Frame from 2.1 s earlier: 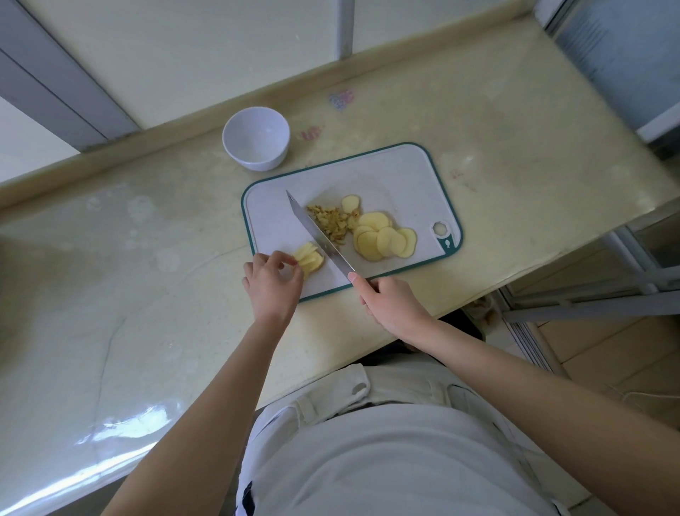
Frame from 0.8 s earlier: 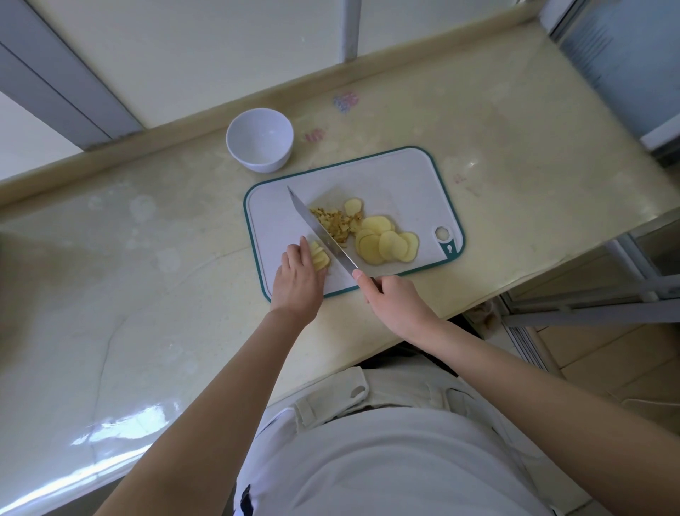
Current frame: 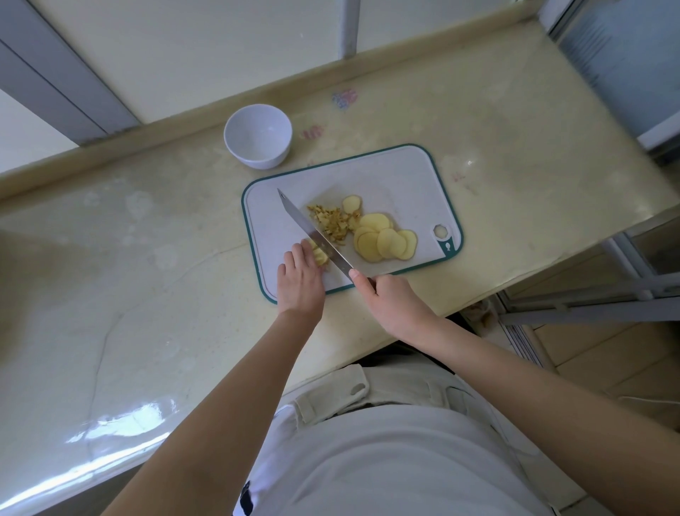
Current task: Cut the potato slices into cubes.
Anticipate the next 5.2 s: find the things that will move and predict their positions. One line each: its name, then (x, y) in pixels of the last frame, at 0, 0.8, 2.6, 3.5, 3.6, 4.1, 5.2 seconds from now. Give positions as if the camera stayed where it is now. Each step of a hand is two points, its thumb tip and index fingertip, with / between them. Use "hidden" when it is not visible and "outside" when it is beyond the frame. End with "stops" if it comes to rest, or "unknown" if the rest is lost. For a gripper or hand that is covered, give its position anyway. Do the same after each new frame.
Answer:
kitchen cleaver with wooden handle: (333, 252) (327, 253) (327, 260) (329, 257) (334, 257) (332, 251) (321, 261)
left hand: (313, 272)/(300, 244) (308, 276)/(302, 240) (306, 273)/(307, 255) (312, 291)/(307, 270) (310, 286)/(304, 266) (317, 264)/(291, 239) (299, 283)/(298, 262)
right hand: (350, 270)/(379, 305) (342, 270)/(363, 303) (342, 274)/(365, 309) (345, 272)/(370, 304) (350, 266)/(372, 300) (348, 259)/(377, 298) (338, 276)/(367, 312)

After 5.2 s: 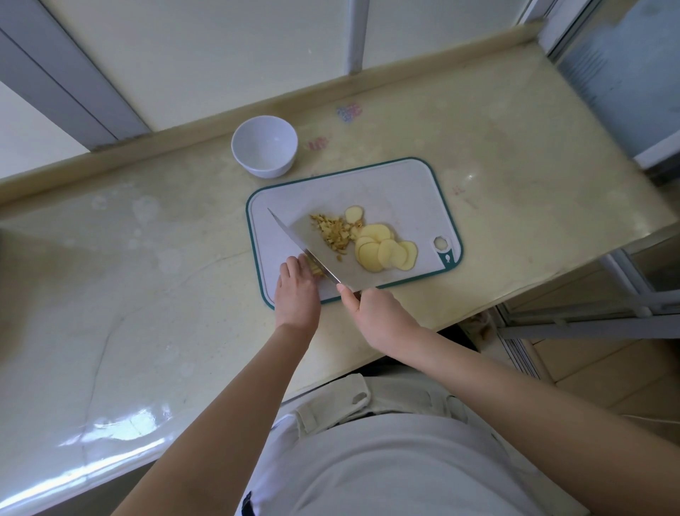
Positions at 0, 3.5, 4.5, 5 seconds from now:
kitchen cleaver with wooden handle: (323, 269) (325, 263) (331, 255) (332, 260)
right hand: (339, 284)/(367, 321) (338, 279)/(355, 312) (346, 266)/(377, 297) (346, 271)/(373, 303)

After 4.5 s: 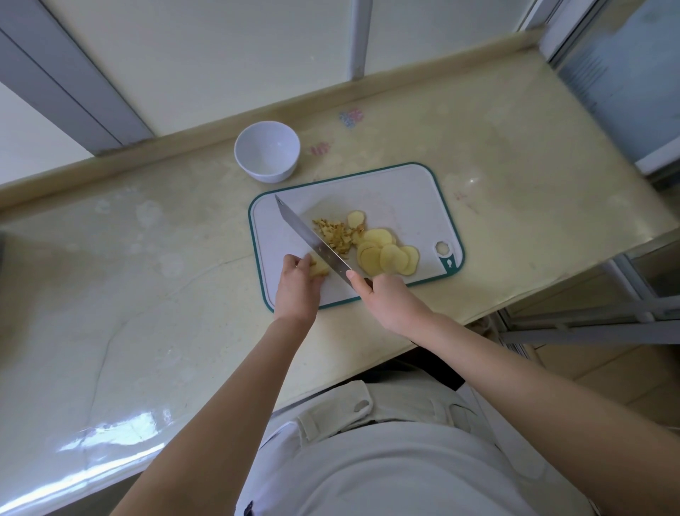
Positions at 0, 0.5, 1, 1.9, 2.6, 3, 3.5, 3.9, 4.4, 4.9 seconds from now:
kitchen cleaver with wooden handle: (333, 260) (334, 265) (332, 265) (324, 265) (332, 260) (329, 265) (323, 265) (321, 267) (326, 268) (329, 262)
left hand: (319, 274)/(313, 265) (314, 268)/(311, 260) (312, 264)/(313, 267) (309, 264)/(315, 266) (307, 270)/(306, 262) stops
right hand: (348, 271)/(379, 302) (348, 276)/(375, 309) (343, 284)/(361, 311) (349, 289)/(353, 300) (346, 271)/(367, 306) (342, 274)/(361, 306) (368, 304)/(372, 260) (356, 295)/(364, 283) (345, 279)/(361, 303) (344, 268)/(372, 301)

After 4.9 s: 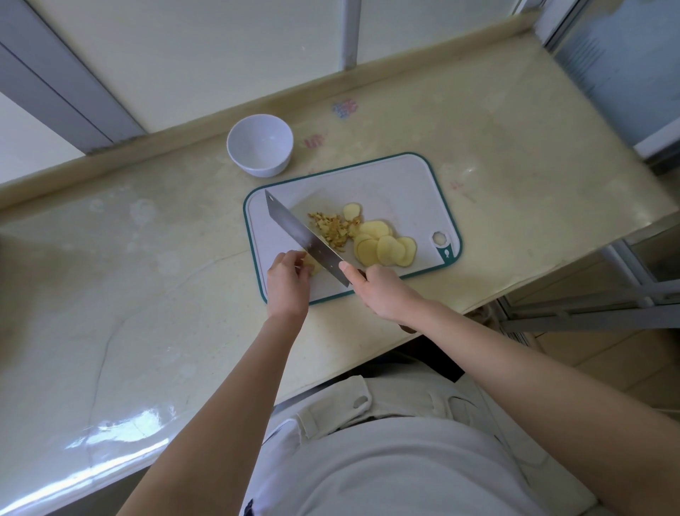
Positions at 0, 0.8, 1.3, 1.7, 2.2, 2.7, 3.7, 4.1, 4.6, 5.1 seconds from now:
right hand: (340, 261)/(369, 293) (337, 268)/(361, 302) (369, 294)/(363, 246) (341, 273)/(356, 298) (342, 268)/(361, 295) (341, 264)/(361, 300) (337, 274)/(361, 307) (335, 271)/(357, 304) (336, 276)/(355, 307) (343, 255)/(369, 287)

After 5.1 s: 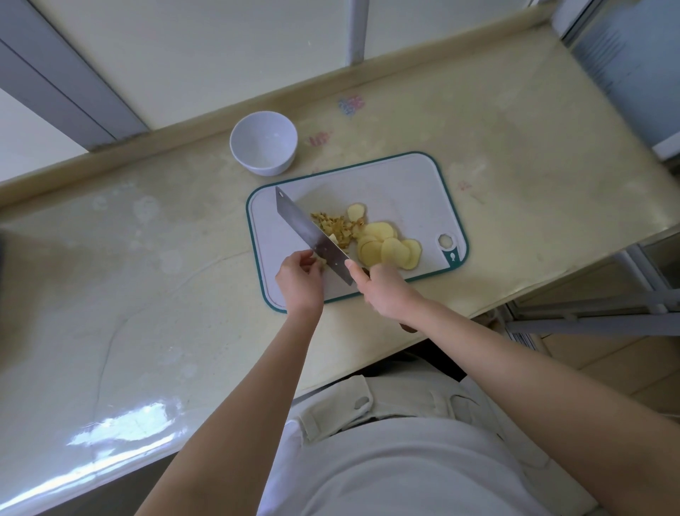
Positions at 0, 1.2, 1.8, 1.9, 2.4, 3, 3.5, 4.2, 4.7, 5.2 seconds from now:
kitchen cleaver with wooden handle: (333, 254) (354, 260) (363, 266) (363, 266) (367, 267) (374, 271) (387, 270) (397, 260) (433, 231) (428, 231)
bunch of potato strips: (320, 261) (344, 251) (341, 245) (341, 253) (332, 243) (331, 240) hidden hidden hidden hidden
left hand: (312, 262)/(310, 252) (344, 251)/(348, 247) (363, 278)/(374, 262) (368, 302)/(380, 271) (355, 276)/(359, 243) (347, 285)/(352, 246) (353, 272)/(364, 246) (315, 208)/(331, 195) (378, 243)/(378, 210) (378, 256)/(381, 222)
right hand: (346, 258)/(372, 292) (367, 275)/(403, 288) (373, 286)/(401, 278) (374, 288)/(402, 278) (381, 301)/(413, 288) (385, 300)/(417, 287) (395, 290)/(421, 281) (410, 281)/(438, 282) (437, 252)/(450, 290) (433, 254)/(443, 294)

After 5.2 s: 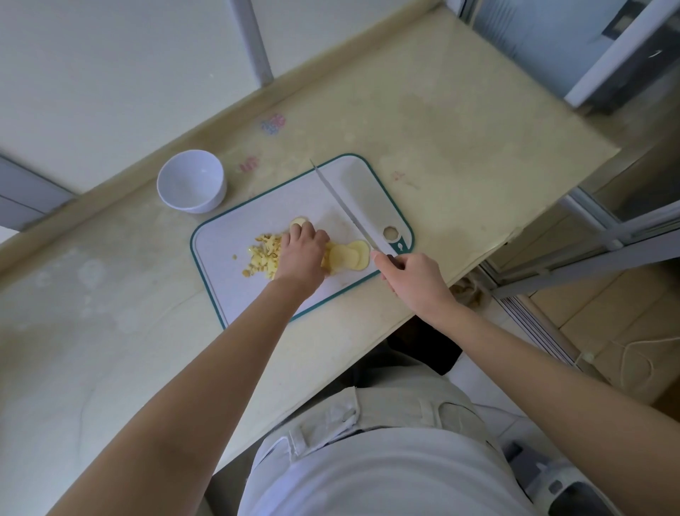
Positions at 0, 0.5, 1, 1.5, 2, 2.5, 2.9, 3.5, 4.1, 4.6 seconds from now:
kitchen cleaver with wooden handle: (362, 231) (358, 231) (345, 228) (291, 275) (282, 284) (304, 257) (306, 255) (311, 246) (297, 263) (307, 252)
pile of diced potato: (263, 255) (263, 255) (263, 255) (237, 280) (258, 264) (273, 233) (270, 240) stops
stack of round potato slices: (331, 256) (322, 249) (298, 224) (214, 255) (208, 271) (275, 272) stops
oval potato slice: hidden hidden (318, 229) (304, 221) stops
left hand: (329, 264)/(324, 231) (320, 244)/(320, 234) (292, 222)/(289, 209) (213, 251)/(212, 250) (208, 269)/(206, 264) (274, 266)/(262, 254) (266, 259)/(267, 259) (263, 253)/(262, 232) (265, 278)/(258, 272) (270, 249)/(273, 238)
right hand: (372, 252)/(393, 287) (369, 252)/(388, 285) (356, 250)/(376, 283) (306, 278)/(325, 310) (297, 289)/(322, 317) (317, 266)/(339, 296) (317, 267)/(341, 294) (323, 260)/(343, 293) (311, 278)/(337, 308) (321, 265)/(348, 297)

